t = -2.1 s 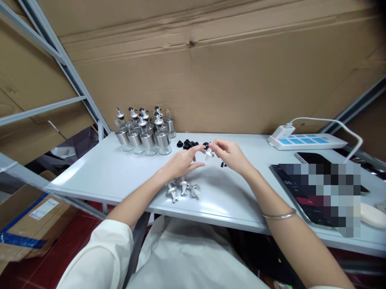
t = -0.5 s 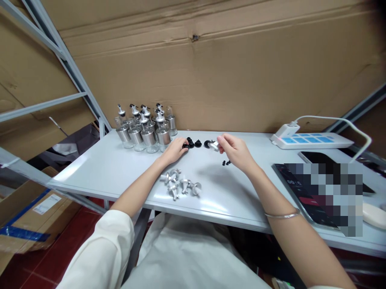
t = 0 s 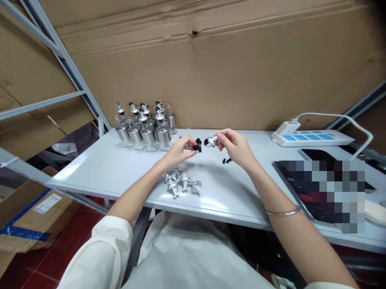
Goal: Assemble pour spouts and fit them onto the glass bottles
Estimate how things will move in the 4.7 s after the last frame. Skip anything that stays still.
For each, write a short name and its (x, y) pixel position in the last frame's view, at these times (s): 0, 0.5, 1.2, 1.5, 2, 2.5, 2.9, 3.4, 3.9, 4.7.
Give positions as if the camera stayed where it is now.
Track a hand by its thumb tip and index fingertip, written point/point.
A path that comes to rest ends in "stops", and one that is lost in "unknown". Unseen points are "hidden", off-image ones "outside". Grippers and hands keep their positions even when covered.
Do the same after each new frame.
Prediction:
silver pour spout: (212, 141) (208, 142) (208, 145) (207, 146) (207, 148) (207, 148) (208, 145) (211, 151) hidden hidden
black ribbed stopper: (198, 147) (199, 145) (200, 145) (201, 146) (201, 148) (201, 148) (203, 146) (207, 151) (203, 147) (202, 150)
left hand: (196, 152)/(195, 147) (198, 151)/(195, 147) (200, 150)/(198, 142) (201, 152)/(198, 144) (201, 153)/(199, 145) (202, 154)/(200, 147) (202, 151)/(200, 145) (202, 155)/(206, 146) (203, 153)/(200, 144) (206, 155)/(199, 147)
right hand: (215, 133)/(216, 139) (212, 136)/(214, 140) (207, 145)/(209, 145) (207, 147)/(209, 146) (206, 150)/(209, 148) (206, 150)/(209, 150) (206, 145)/(206, 146) (210, 147)/(207, 150) (209, 144)/(208, 142) (201, 154)/(205, 150)

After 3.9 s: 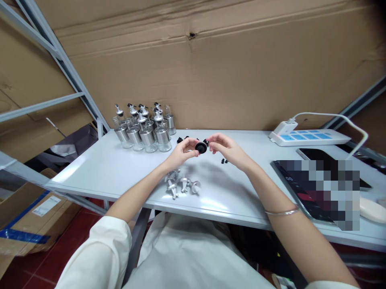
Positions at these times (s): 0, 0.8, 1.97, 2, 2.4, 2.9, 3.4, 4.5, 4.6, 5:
left hand: (202, 154)/(198, 145) (204, 155)/(197, 148) (201, 161)/(194, 152) (201, 161)/(194, 152) (200, 161)/(194, 152) (202, 152)/(198, 147) (204, 158)/(199, 146) (202, 158)/(195, 150) stops
right hand: (207, 144)/(207, 142) (199, 155)/(204, 150) (203, 162)/(206, 153) (203, 162)/(206, 153) (202, 162)/(206, 153) (200, 152)/(206, 149) (203, 157)/(208, 148) (206, 147)/(207, 145) (206, 149)/(205, 148) (204, 152)/(204, 151)

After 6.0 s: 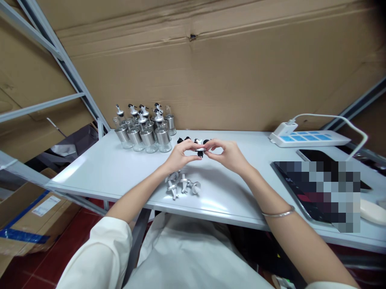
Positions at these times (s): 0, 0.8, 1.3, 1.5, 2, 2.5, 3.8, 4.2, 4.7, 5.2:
silver pour spout: (200, 147) (203, 149) (203, 150) (203, 150) (203, 151) (204, 150) (206, 154) stops
black ribbed stopper: (200, 153) (201, 155) (202, 156) (202, 156) (202, 157) (202, 156) (202, 161) stops
black spout lever cap: hidden (214, 146) (214, 148) (213, 151) (208, 157) (208, 153) (207, 146) (207, 146) (208, 146) (209, 149)
left hand: (202, 159)/(205, 147) (203, 160)/(206, 149) (203, 161)/(207, 150) (202, 161)/(207, 150) (203, 161)/(206, 150) (203, 160)/(208, 150) (201, 164)/(210, 160) (201, 164)/(209, 160) (202, 165)/(207, 141) (203, 167)/(209, 144)
right hand: (206, 152)/(205, 152) (219, 151)/(212, 144) (217, 153)/(212, 144) (217, 152)/(209, 148) (211, 160)/(205, 159) (211, 160)/(208, 162) (207, 147)/(209, 146) stops

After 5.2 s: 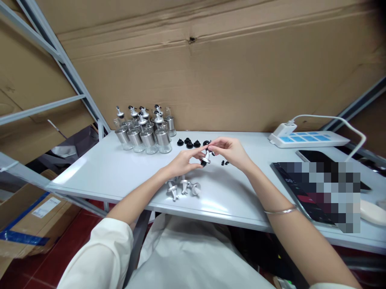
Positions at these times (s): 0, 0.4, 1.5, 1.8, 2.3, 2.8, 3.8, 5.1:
silver pour spout: (206, 157) (206, 153) (208, 154) (208, 154) (208, 153) (207, 152) (203, 147) (208, 138)
black ribbed stopper: (203, 163) (203, 159) (205, 161) (205, 160) (205, 160) (205, 159) (201, 155) (205, 144)
black spout lever cap: (209, 150) (208, 145) (212, 146) (212, 146) (211, 145) (209, 144) (204, 140) (210, 131)
left hand: (203, 168)/(209, 146) (203, 165)/(206, 141) (205, 164)/(209, 142) (205, 164)/(209, 141) (205, 164)/(209, 142) (205, 163)/(207, 141) (202, 158)/(201, 136) (136, 129)/(132, 126)
right hand: (207, 148)/(209, 148) (211, 140)/(209, 149) (210, 146)/(206, 151) (212, 148)/(207, 149) (211, 149)/(206, 148) (210, 146)/(206, 147) (203, 153)/(204, 146) (207, 144)/(209, 139)

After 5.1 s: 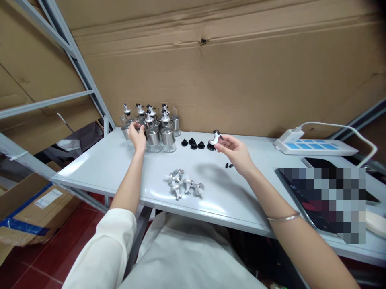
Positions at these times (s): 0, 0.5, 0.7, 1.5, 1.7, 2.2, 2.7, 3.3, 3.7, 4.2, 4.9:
silver pour spout: (215, 139) (227, 132) (227, 132) (227, 131) (229, 130) (225, 128) (223, 130) (221, 131) (221, 133) stops
black ribbed stopper: (212, 145) (223, 140) (222, 139) (224, 139) (225, 138) (219, 137) (218, 138) (218, 139) (217, 141) (217, 143) (216, 145)
black spout lever cap: (217, 132) (228, 127) (228, 127) (228, 126) (230, 124) (227, 120) (224, 121) (222, 122) (221, 124) (221, 125) (219, 128)
glass bottle with steel sleeve: (139, 135) (138, 128) (168, 133) (205, 158) (210, 160) (212, 159) stops
left hand: (142, 127)/(138, 123) (121, 117)/(119, 112) (163, 122)/(161, 118) (212, 158)/(207, 137) (214, 165)/(210, 135) (215, 167)/(212, 135) (216, 168)/(213, 135) (215, 167)/(214, 138) (215, 169)/(211, 137) stops
right hand: (214, 145)/(216, 140) (222, 136)/(224, 135) (222, 137)/(224, 136) (226, 134)/(225, 138) (229, 133)/(227, 138) (228, 134)/(218, 130) (226, 136)/(218, 133) (225, 136)/(220, 133) (224, 137)/(220, 134) (223, 139)/(220, 137) (222, 140)/(220, 137)

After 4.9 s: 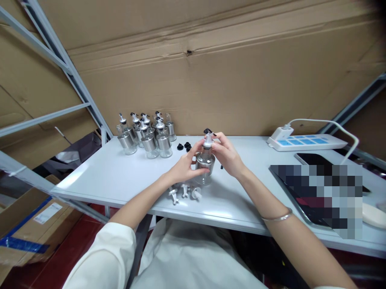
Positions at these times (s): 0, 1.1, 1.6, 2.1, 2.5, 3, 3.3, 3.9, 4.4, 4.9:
silver pour spout: (208, 140) (207, 144) (173, 126) (108, 119) (128, 124) stops
black spout lever cap: (208, 132) (205, 135) (170, 119) (103, 113) hidden hidden hidden (127, 120) stops
glass bottle with steel sleeve: (204, 165) (205, 164) (182, 141) (125, 137) (134, 142) stops
left hand: (209, 172)/(204, 139) (207, 171)/(203, 143) (184, 149)/(162, 129) (130, 131)/(106, 123) (139, 136)/(125, 125) (169, 142)/(152, 123) unknown
right hand: (212, 143)/(211, 140) (208, 146)/(208, 142) (221, 136)/(215, 132) (218, 137)/(213, 134) (217, 137)/(213, 135) (218, 136)/(214, 135) (218, 136)/(214, 135) (214, 138)/(210, 138) (198, 192)/(193, 183) (197, 192)/(197, 190)

